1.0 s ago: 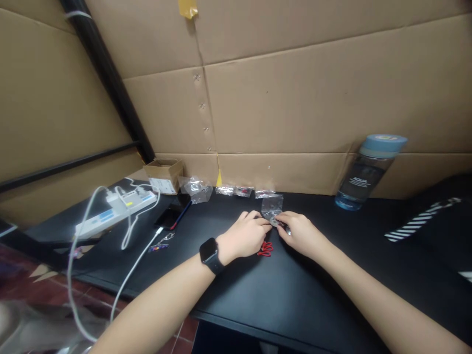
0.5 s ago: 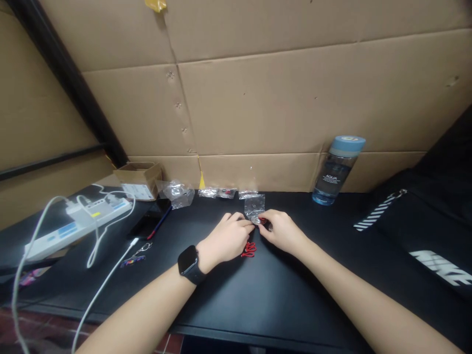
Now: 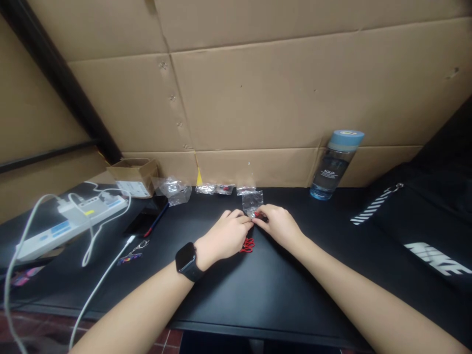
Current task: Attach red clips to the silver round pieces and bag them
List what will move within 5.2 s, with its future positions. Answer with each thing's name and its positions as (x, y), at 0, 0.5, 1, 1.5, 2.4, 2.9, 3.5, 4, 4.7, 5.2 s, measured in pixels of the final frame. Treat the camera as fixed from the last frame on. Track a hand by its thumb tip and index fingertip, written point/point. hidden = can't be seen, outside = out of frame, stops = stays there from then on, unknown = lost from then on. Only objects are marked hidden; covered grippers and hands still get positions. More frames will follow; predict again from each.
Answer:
small clear plastic bag: (252, 203) (251, 202) (247, 207) (246, 210) (246, 210) (245, 207) (245, 213) (245, 212) (250, 216) (250, 217)
pair of silver discs with red clips: (257, 215) (257, 215) (254, 222) (256, 223) (256, 225) (254, 222) (251, 222) stops
left hand: (246, 232)/(255, 229) (249, 232)/(256, 230) (246, 219)/(254, 217) (249, 223)/(249, 221) (247, 221)/(246, 222) (243, 217)/(243, 223) (244, 217)/(245, 223) (245, 218)/(245, 224) (247, 215)/(247, 219) (246, 213)/(246, 217)
right hand: (255, 219)/(258, 218) (256, 219)/(255, 217) (263, 228)/(252, 227) (265, 226)/(254, 227) (265, 227)/(256, 228) (260, 221)/(256, 222) (258, 219)/(262, 224) (258, 228)/(252, 228) (264, 226)/(253, 221) (259, 220)/(256, 222)

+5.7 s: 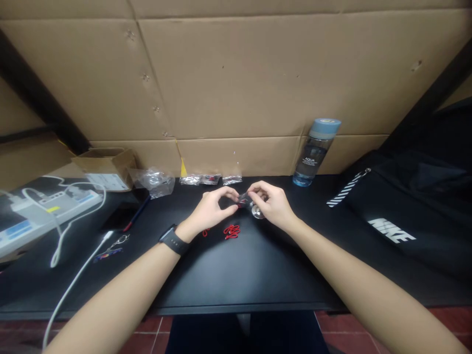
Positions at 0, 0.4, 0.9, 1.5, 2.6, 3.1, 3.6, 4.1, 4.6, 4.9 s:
small clear plastic bag: (243, 200) (240, 197) (241, 205) (239, 211) (186, 174) (192, 178) stops
pair of silver discs with red clips: (243, 202) (239, 202) (241, 208) (238, 212) hidden hidden hidden hidden hidden hidden
silver round disc: (257, 210) (257, 210) (257, 210) (257, 210) (257, 210) (257, 210) (259, 210) (254, 202) (247, 210) (246, 205)
red clip: (206, 227) (206, 227) (206, 227) (206, 227) (206, 227) (206, 227) (206, 227) (206, 227) (210, 212) (224, 200)
left hand: (235, 207)/(239, 198) (233, 199)/(232, 191) (227, 200)/(228, 191) (237, 216)/(241, 210) (184, 171)/(185, 175) (187, 180)/(191, 175) (207, 221)/(213, 223) (208, 226)/(212, 229) (207, 212)/(206, 214) (223, 203)/(224, 202)
right hand: (250, 193)/(249, 195) (248, 202)/(248, 191) (250, 204)/(250, 188) (244, 216)/(245, 213) (258, 198)/(254, 183) (263, 218)/(254, 204) (264, 216)/(255, 208) (257, 209)/(251, 197) (252, 219)/(242, 205) (247, 215)/(241, 196)

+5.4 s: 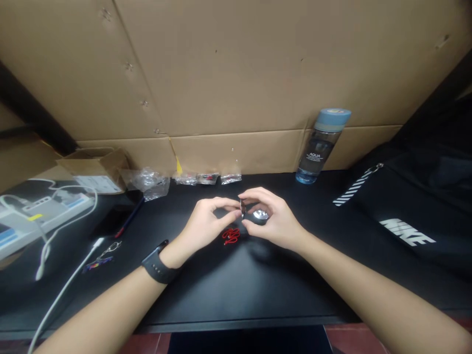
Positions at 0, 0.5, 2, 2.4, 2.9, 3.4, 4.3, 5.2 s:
silver round disc: (242, 209) (239, 212) (239, 216) (240, 212) (238, 211) (239, 211) (225, 212) (225, 212)
silver round disc: (260, 214) (260, 214) hidden hidden hidden hidden (260, 211) (243, 210)
red clip: (239, 209) (235, 211) (234, 213) (241, 208) (244, 208) (243, 209) (227, 208) (227, 208)
red clip: (202, 238) (202, 238) (202, 238) (202, 238) (202, 238) (202, 238) (202, 238) (237, 212)
left hand: (240, 212)/(242, 208) (239, 212)/(240, 212) (244, 225)/(244, 203) (243, 222)/(248, 203) (240, 219)/(243, 202) (243, 213)/(243, 210) (213, 227)/(218, 225) (241, 215)/(242, 213)
right hand: (246, 223)/(239, 199) (244, 223)/(236, 202) (242, 210)/(243, 209) (242, 209)/(241, 211) (252, 209)/(252, 213) (246, 209)/(246, 212) (265, 220)/(255, 210) (247, 223)/(242, 198)

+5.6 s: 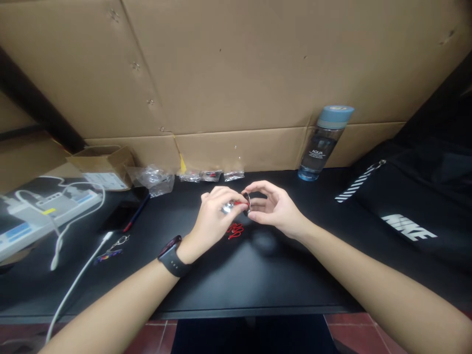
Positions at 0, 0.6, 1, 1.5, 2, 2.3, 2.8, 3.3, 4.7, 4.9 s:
silver round disc: (228, 207) (228, 207) (228, 207) (228, 207) (228, 207) (228, 207) (228, 207) (228, 207) (244, 202) (248, 197)
silver round disc: (247, 204) (245, 200) (244, 202) (242, 204) (246, 203) (245, 203) (244, 202) (261, 201) (247, 200) (250, 197)
red clip: (230, 204) (230, 204) (230, 204) (230, 204) (230, 204) (230, 204) (230, 204) (230, 204) (241, 196) (245, 196)
red clip: (240, 203) (242, 202) (240, 203) (239, 205) (242, 201) (242, 199) (251, 200) (264, 199) hidden hidden
left hand: (245, 204)/(246, 206) (242, 203)/(244, 205) (241, 203)/(241, 201) (240, 204)/(237, 205) (248, 212)/(247, 194) (246, 212)/(247, 196) (246, 212)/(245, 191) (192, 181)/(193, 177) (242, 199)/(242, 197) (249, 207)/(247, 193)
right hand: (250, 217)/(250, 192) (245, 217)/(249, 193) (244, 218)/(248, 194) (244, 213)/(246, 196) (250, 199)/(250, 193) (246, 204)/(247, 208) (255, 199)/(259, 204) (267, 199)/(270, 201) (246, 198)/(250, 203) (249, 195)/(254, 200)

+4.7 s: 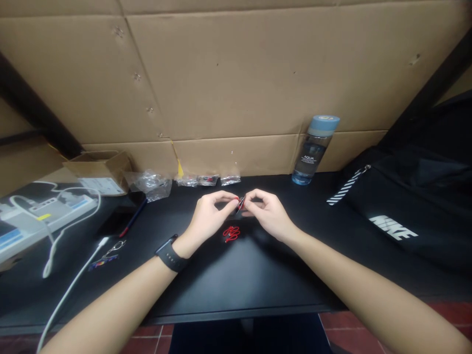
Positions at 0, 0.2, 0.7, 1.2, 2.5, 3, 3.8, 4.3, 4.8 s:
silver round disc: (240, 205) (244, 200) (240, 200) (237, 199) (249, 198) (263, 188) (251, 206) (251, 210) (246, 212)
silver round disc: (243, 204) (246, 200) (242, 200) (240, 200) (251, 197) (263, 188) (251, 206) (252, 210) (249, 212)
red clip: (237, 200) (241, 199) (237, 199) (233, 195) (245, 196) (256, 187) hidden hidden hidden
red clip: hidden hidden (245, 203) (243, 205) (257, 198) (270, 189) (253, 204) (250, 206) (245, 207)
small clear plastic bag: hidden hidden hidden hidden (151, 182) (238, 207) (237, 207) (236, 208) (233, 208)
left hand: (238, 202)/(238, 200) (244, 210)/(243, 197) (237, 203)/(238, 196) (238, 202)/(233, 188) (151, 183)/(152, 184) (225, 210)/(226, 212) (220, 214)/(241, 210) (221, 210)/(238, 211) (215, 209)/(235, 210)
right hand: (242, 201)/(246, 206) (245, 199)/(250, 203) (242, 207)/(246, 199) (241, 206)/(235, 194) (256, 205)/(244, 193) (265, 197)/(254, 181) (251, 213)/(243, 205) (250, 215)/(247, 214) (246, 217)/(244, 215)

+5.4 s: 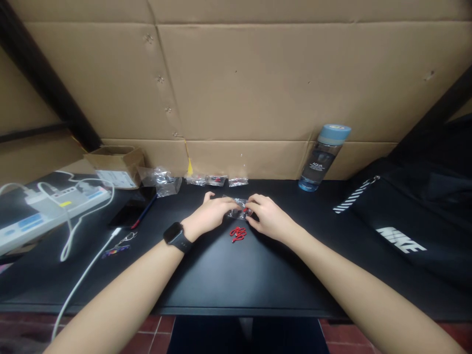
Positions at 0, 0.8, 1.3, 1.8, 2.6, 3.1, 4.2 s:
silver round disc: (246, 211) (242, 214) (243, 217) (243, 218) (241, 212) (240, 206) (237, 205)
silver round disc: (247, 212) (243, 216) (244, 218) (243, 219) (242, 213) (240, 207) (238, 206)
red clip: (246, 209) (245, 213) (243, 214) (241, 215) (239, 209) hidden (236, 206)
left hand: (223, 210)/(242, 212) (217, 210)/(238, 209) (224, 210)/(239, 211) (225, 210)/(240, 212) (229, 211)/(244, 208) (240, 218)/(241, 216) (232, 210)/(231, 210)

